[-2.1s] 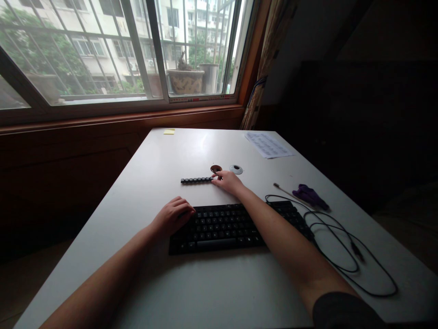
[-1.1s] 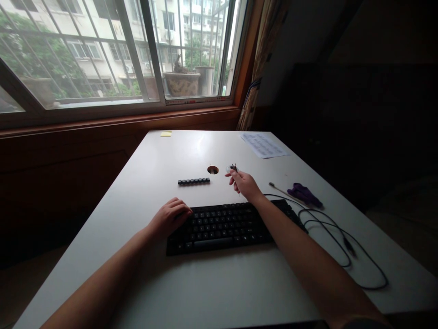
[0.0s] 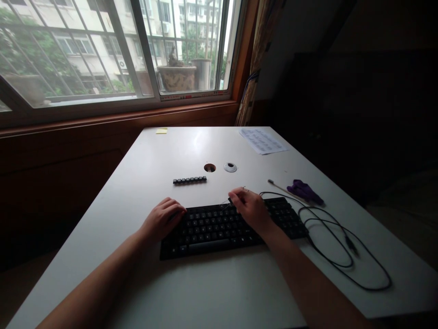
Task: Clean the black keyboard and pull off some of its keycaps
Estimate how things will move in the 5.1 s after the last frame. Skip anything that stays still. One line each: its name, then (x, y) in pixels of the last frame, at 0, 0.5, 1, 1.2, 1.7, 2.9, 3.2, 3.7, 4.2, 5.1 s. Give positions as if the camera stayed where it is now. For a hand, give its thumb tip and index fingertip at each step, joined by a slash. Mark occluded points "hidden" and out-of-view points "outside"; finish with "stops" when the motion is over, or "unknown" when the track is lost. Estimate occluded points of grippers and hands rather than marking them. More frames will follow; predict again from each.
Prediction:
wire keycap puller: (235, 196) (232, 198) (233, 196) (233, 196) (233, 195) (237, 195) (216, 207) (211, 217) (205, 218) (200, 228)
black keycap: hidden hidden hidden hidden hidden (220, 204) (196, 214) (188, 217) (184, 209) (182, 210)
left hand: (183, 213)/(187, 214) (184, 213)/(187, 214) (183, 213)/(187, 214) (183, 213)/(187, 214) (183, 214)/(187, 214) (184, 214)/(188, 214) (187, 220)/(191, 210) (188, 220)/(191, 214) (186, 213)/(188, 208) (182, 211)/(183, 206)
right hand: (231, 194)/(231, 199) (225, 199)/(225, 202) (226, 197)/(225, 200) (227, 196)/(225, 199) (226, 196)/(225, 199) (229, 194)/(228, 198) (218, 202)/(213, 204) (204, 221)/(196, 216) (204, 221)/(194, 212) (198, 242)/(188, 222)

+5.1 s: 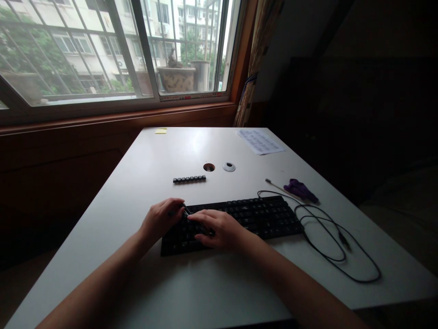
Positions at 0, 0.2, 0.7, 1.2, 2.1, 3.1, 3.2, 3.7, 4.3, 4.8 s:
wire keycap puller: (201, 225) (199, 226) (200, 225) (199, 225) (199, 212) (207, 203) (207, 203) (210, 208) stops
black keycap: (182, 207) (182, 208) (183, 206) (182, 207) (179, 206) (180, 206) (181, 205) (179, 199) (176, 196) (172, 193)
left hand: (182, 209)/(184, 204) (182, 209)/(182, 205) (184, 207)/(183, 205) (184, 207)/(182, 208) (180, 211)/(186, 201) (184, 207)/(188, 206) (183, 206)/(186, 205) (178, 197)/(180, 198) (176, 196)/(174, 197) (171, 195)/(169, 194)
right hand: (198, 239)/(188, 219) (197, 238)/(188, 222) (198, 234)/(191, 223) (197, 234)/(192, 229) (203, 219)/(197, 214) (207, 211)/(202, 203) (207, 211)/(202, 203) (206, 212)/(200, 205) stops

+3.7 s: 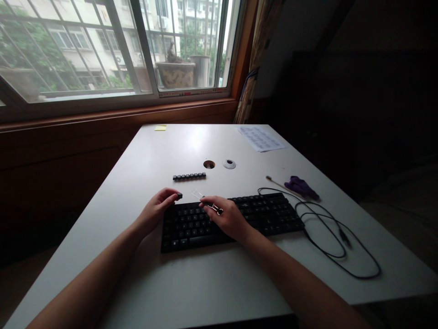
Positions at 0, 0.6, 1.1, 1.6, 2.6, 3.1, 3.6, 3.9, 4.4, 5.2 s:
wire keycap puller: (210, 205) (210, 205) (210, 206) (211, 206) (211, 203) (215, 208) (212, 222) (215, 221) (213, 222) (215, 214)
black keycap: (179, 196) (176, 193) (172, 190) (171, 189) (175, 193) (177, 195) (180, 197) (188, 208) (193, 212) (203, 209)
left hand: (178, 194)/(180, 195) (175, 193)/(174, 194) (171, 192)/(169, 191) (171, 193)/(168, 191) (174, 195)/(172, 193) (176, 199)/(174, 195) (179, 201)/(177, 198) (187, 214)/(187, 211) (190, 219)/(192, 218) (189, 216)/(190, 215)
right hand: (206, 209)/(200, 201) (206, 209)/(200, 202) (206, 210)/(199, 203) (206, 209)/(200, 203) (209, 206)/(202, 204) (209, 209)/(203, 208) (204, 218)/(201, 219) (202, 217)/(201, 216) (198, 222)/(197, 213) (204, 213)/(204, 208)

